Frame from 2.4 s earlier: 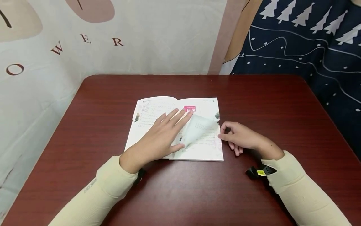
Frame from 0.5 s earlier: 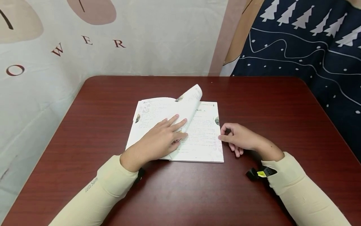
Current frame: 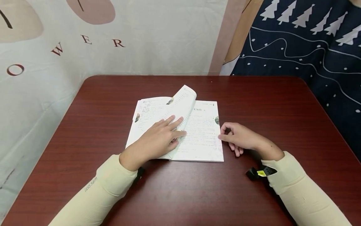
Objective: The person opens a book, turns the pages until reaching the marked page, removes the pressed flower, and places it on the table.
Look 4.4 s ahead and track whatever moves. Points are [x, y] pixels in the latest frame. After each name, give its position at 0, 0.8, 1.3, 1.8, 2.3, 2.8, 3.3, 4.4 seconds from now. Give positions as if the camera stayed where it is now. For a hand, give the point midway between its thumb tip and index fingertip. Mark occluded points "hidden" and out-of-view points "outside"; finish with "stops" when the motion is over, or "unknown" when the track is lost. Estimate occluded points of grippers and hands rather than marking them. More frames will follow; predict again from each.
left hand: [177, 137] [174, 135] [170, 132] [169, 132] [169, 133] [171, 135] [181, 144] [184, 149]

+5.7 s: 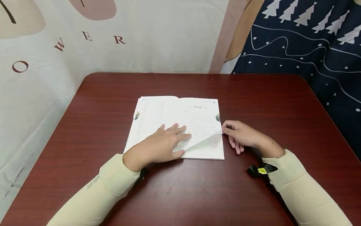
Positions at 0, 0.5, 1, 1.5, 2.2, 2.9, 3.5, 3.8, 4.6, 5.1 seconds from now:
left hand: [183, 144] [186, 134] [184, 130] [182, 134] [177, 139] [175, 135] [174, 134] [173, 133] [174, 133] [181, 141]

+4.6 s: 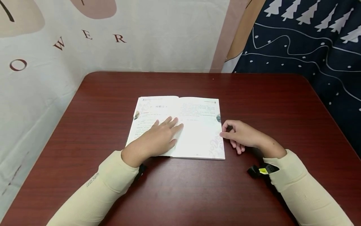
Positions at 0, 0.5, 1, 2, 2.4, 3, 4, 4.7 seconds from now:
left hand: [174, 132] [181, 141] [185, 147] [187, 149] [186, 149] [186, 143] [187, 133] [181, 139]

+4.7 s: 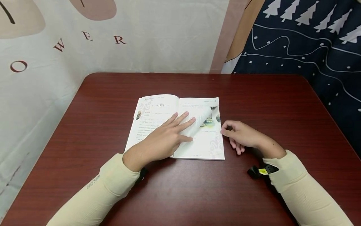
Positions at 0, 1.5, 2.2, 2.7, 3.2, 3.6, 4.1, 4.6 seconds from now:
left hand: [180, 140] [178, 134] [175, 133] [174, 133] [174, 133] [174, 132] [176, 134] [178, 137]

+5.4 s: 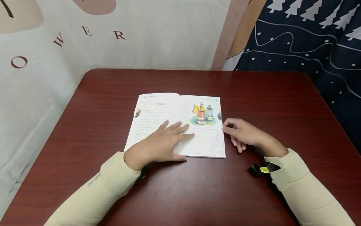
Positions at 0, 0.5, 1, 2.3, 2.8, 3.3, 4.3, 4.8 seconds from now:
left hand: [185, 148] [186, 148] [186, 147] [185, 145] [184, 143] [185, 137] [186, 134] [182, 140]

